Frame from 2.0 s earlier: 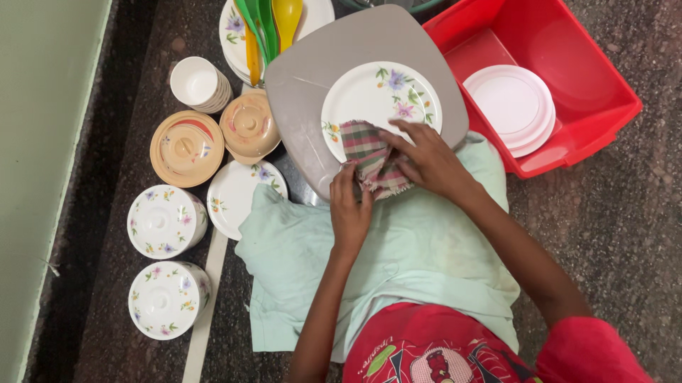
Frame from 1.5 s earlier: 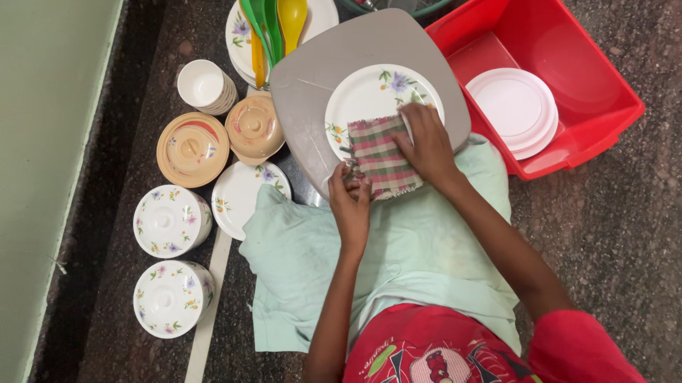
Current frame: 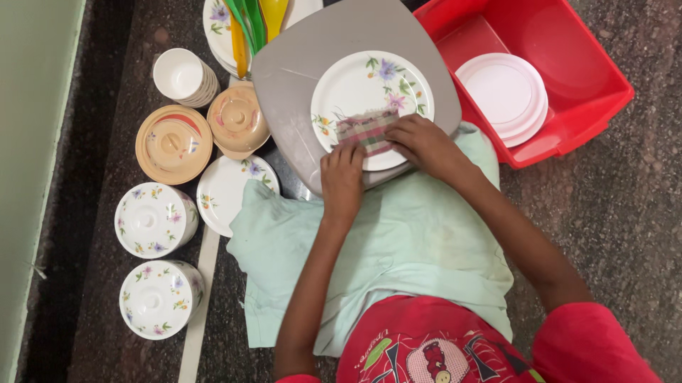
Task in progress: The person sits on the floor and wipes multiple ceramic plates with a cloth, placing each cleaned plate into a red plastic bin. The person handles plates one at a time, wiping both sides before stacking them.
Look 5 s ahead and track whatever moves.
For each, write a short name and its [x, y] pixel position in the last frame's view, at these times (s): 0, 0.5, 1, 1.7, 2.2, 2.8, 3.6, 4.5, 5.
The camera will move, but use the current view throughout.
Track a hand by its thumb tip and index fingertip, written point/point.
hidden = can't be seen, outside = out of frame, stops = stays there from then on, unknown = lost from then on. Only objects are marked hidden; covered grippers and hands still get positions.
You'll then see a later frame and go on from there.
small plaid cloth: [368, 132] [368, 127] [366, 101] [337, 112] [337, 111] [306, 107] [369, 112] [345, 77] [393, 97]
white floral plate: [372, 110] [372, 110] [372, 110] [372, 110] [372, 110] [341, 131] [344, 132] [346, 124] [340, 123]
left hand: [355, 167]/[360, 148] [367, 154]/[363, 136] [374, 154]/[364, 130] [344, 122]/[331, 100] [329, 127]/[320, 105] [293, 133]/[285, 126] [298, 125]/[291, 119] [291, 121]/[290, 116] [294, 115]/[293, 111]
right hand: [393, 151]/[389, 139] [382, 128]/[394, 115] [378, 109]/[396, 71] [343, 169]/[344, 134] [330, 151]/[330, 120] [302, 135]/[299, 111] [356, 142]/[361, 112] [338, 107]/[338, 82] [407, 117]/[390, 107]

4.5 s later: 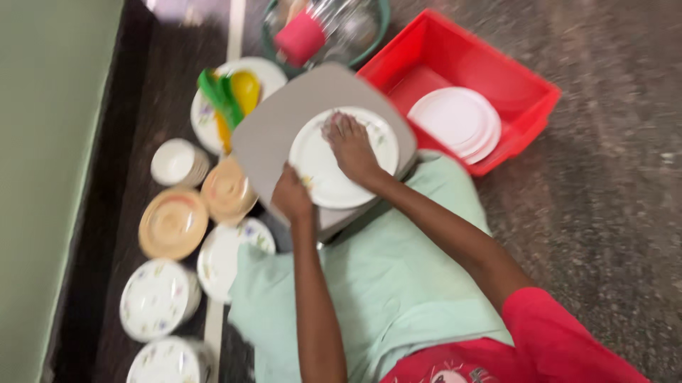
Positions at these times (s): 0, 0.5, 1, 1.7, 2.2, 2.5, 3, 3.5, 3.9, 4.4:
small plaid cloth: [335, 123] [380, 134] [289, 154] [339, 119] [369, 168] [318, 192] [318, 151] [318, 115] [373, 159] [419, 160]
white floral plate: [343, 157] [342, 154] [342, 153] [336, 156] [335, 152] [335, 150] [334, 153] [326, 157] [321, 156] [290, 133]
left hand: [291, 169]/[289, 165] [294, 163]/[292, 159] [300, 164]/[290, 158] [296, 170]/[284, 164] [294, 170]/[283, 170] [293, 170]/[284, 176] [265, 159]/[282, 181] [286, 172]/[274, 171] [282, 174]/[272, 171] [294, 159]/[295, 151]
right hand: [332, 150]/[328, 129] [396, 149]/[378, 143] [301, 160]/[282, 145] [360, 137]/[343, 126] [369, 189]/[371, 164] [317, 206]/[319, 176] [276, 173]/[272, 169] [315, 122]/[315, 109] [376, 196]/[373, 162] [430, 165]/[421, 148]

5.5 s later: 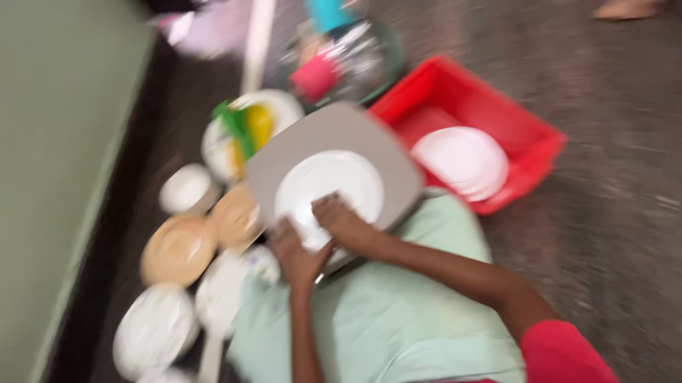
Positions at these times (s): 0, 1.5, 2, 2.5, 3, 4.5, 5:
small plaid cloth: [325, 200] [276, 205] [356, 201] [288, 218] [369, 231] [462, 275] [448, 280]
white floral plate: [329, 199] [325, 212] [320, 216] [335, 205] [331, 204] [296, 225] [189, 314]
left hand: [332, 240]/[282, 219] [328, 259]/[283, 237] [325, 252]/[287, 241] [331, 252]/[282, 230] [328, 249]/[294, 230] [272, 279]/[266, 277] [183, 347]/[185, 350]
right hand: [328, 230]/[315, 211] [283, 225]/[271, 223] [369, 208]/[352, 195] [294, 220]/[285, 219] [384, 239]/[365, 226] [481, 286]/[458, 275] [467, 289]/[448, 277]

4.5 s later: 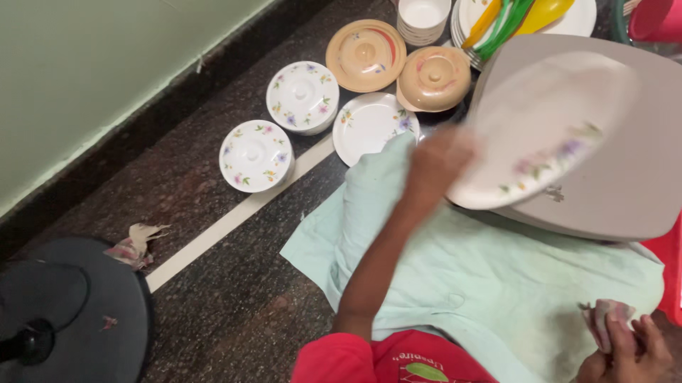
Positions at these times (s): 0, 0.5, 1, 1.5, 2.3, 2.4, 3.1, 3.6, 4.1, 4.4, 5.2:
small plaid cloth: [608, 322] [593, 312] [615, 327] [607, 305] [595, 178] [601, 174] [593, 184] [592, 183] [594, 185] [597, 188] [581, 183]
white floral plate: [538, 133] [352, 116] [374, 123] [374, 133] [403, 129] stops
white floral plate: outside outside outside outside outside outside [660, 246] [658, 213] [653, 216] [653, 218] outside
left hand: [469, 156]/[468, 149] [334, 135]/[331, 138] [353, 145]/[344, 148] [344, 155]/[329, 154] [573, 190]/[603, 162] [581, 186]/[605, 158] [588, 188]/[599, 163] [586, 186]/[596, 158] [585, 188]/[594, 162] [590, 191]/[598, 163] [579, 177]/[579, 156]
right hand: [613, 347]/[609, 320] [600, 336]/[601, 312] [624, 347]/[628, 321] [616, 318]/[649, 314] [585, 192]/[606, 172] [564, 211]/[594, 188] [665, 261]/outside [674, 253]/[680, 257] [666, 258]/outside [679, 250]/outside outside

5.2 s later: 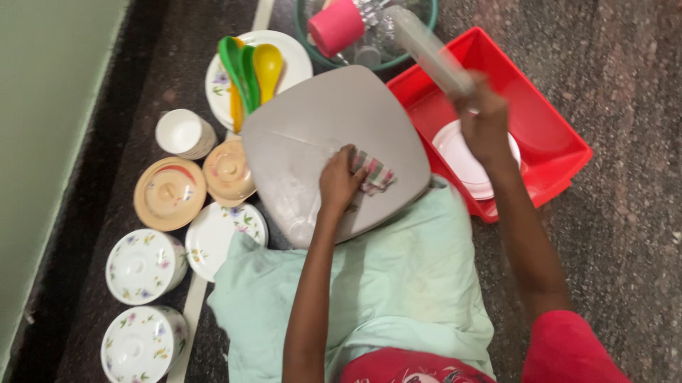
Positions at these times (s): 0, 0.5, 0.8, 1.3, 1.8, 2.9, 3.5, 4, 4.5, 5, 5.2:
small plaid cloth: [370, 172] [281, 245] [289, 225] [356, 216] [357, 210] [374, 146] [381, 159] [356, 196] [331, 182] [301, 133] [346, 121]
white floral plate: [432, 51] [342, 159] [341, 165] [340, 163] [340, 163] [348, 158] [351, 157] [351, 157] [352, 158] [354, 167] [360, 175]
left hand: [364, 171]/[353, 157] [271, 252]/[266, 247] [278, 231]/[278, 224] [340, 209]/[344, 202] [339, 190]/[338, 175] [301, 175]/[297, 155] [303, 176]/[298, 159] [300, 175]/[296, 158] [301, 174]/[297, 156] [302, 173]/[303, 166] [306, 174]/[305, 170]
right hand: [451, 99]/[457, 82] [356, 200]/[340, 192] [357, 217]/[341, 197] [370, 206]/[363, 175] [356, 218]/[350, 194] [378, 152]/[371, 139] [388, 166]/[373, 159] [368, 207]/[348, 193] [344, 183]/[332, 174] [315, 147]/[295, 131] [361, 137]/[346, 119]

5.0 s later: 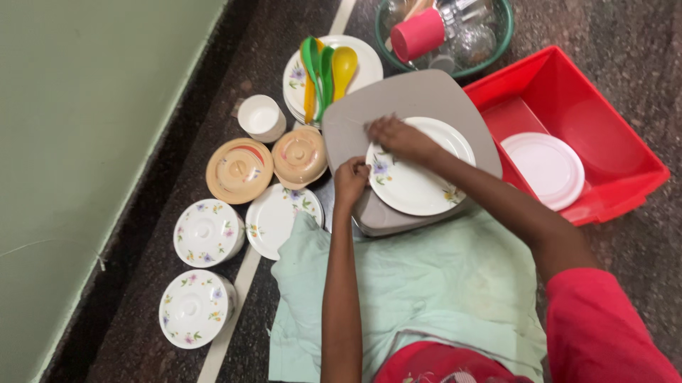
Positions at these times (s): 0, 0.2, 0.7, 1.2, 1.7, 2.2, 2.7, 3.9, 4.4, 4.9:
small plaid cloth: [374, 128] [420, 120] [467, 204] [375, 184] [403, 124] [475, 160] [401, 137] [417, 122] [452, 156] [453, 249]
white floral plate: [420, 166] [426, 174] [427, 175] [427, 173] [434, 157] [431, 163] [428, 149] [424, 149] [418, 153] [383, 147]
left hand: [367, 166]/[368, 161] [372, 168]/[370, 164] [375, 169]/[363, 158] [373, 168]/[366, 156] [373, 161]/[368, 156] [391, 165]/[378, 173] [382, 164]/[383, 174] [387, 169]/[380, 178] [376, 173]/[376, 180] [347, 162]/[347, 166]
right hand: [385, 142]/[369, 125] [432, 138]/[420, 118] [478, 219]/[457, 198] [371, 199]/[374, 179] [403, 122]/[407, 115] [480, 162]/[484, 152] [404, 137]/[399, 133] [420, 117]/[421, 117] [455, 159]/[456, 164] [482, 234]/[458, 234]

